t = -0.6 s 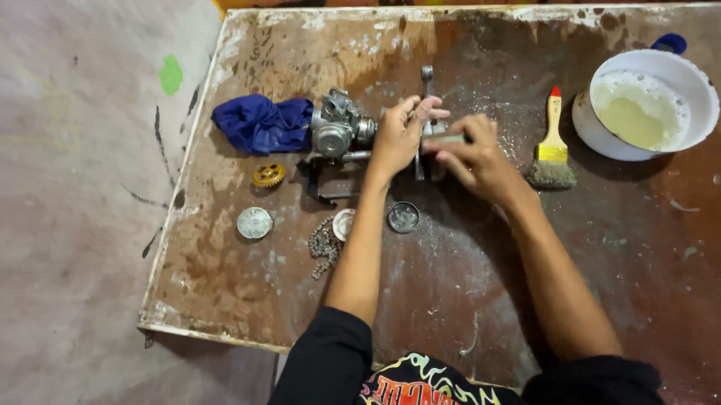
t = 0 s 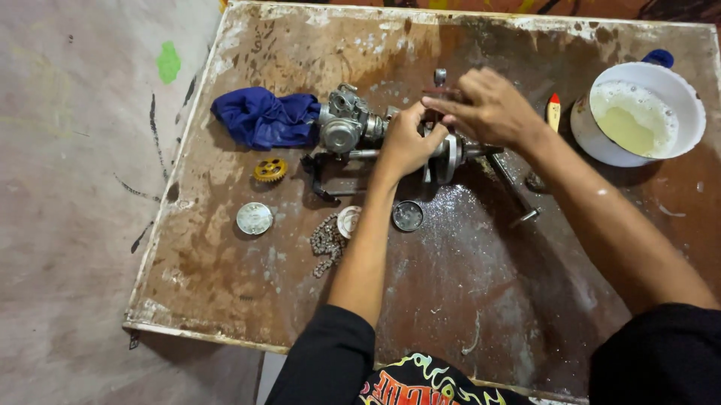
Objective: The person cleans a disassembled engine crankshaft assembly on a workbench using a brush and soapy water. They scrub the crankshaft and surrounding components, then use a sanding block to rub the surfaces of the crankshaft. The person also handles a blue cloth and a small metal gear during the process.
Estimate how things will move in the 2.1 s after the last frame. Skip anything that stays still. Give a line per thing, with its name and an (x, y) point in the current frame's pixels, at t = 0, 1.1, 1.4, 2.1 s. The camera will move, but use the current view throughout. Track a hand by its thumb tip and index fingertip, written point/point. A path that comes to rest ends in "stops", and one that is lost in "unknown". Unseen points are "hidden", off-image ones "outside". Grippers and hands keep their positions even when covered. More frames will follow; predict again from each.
left hand: (447, 122)/(442, 113) (443, 113)/(443, 107) (447, 115)/(441, 104) (438, 102)/(439, 104)
right hand: (441, 124)/(425, 103) (431, 76)/(448, 96) (431, 79)/(450, 98) (431, 103)/(444, 112)

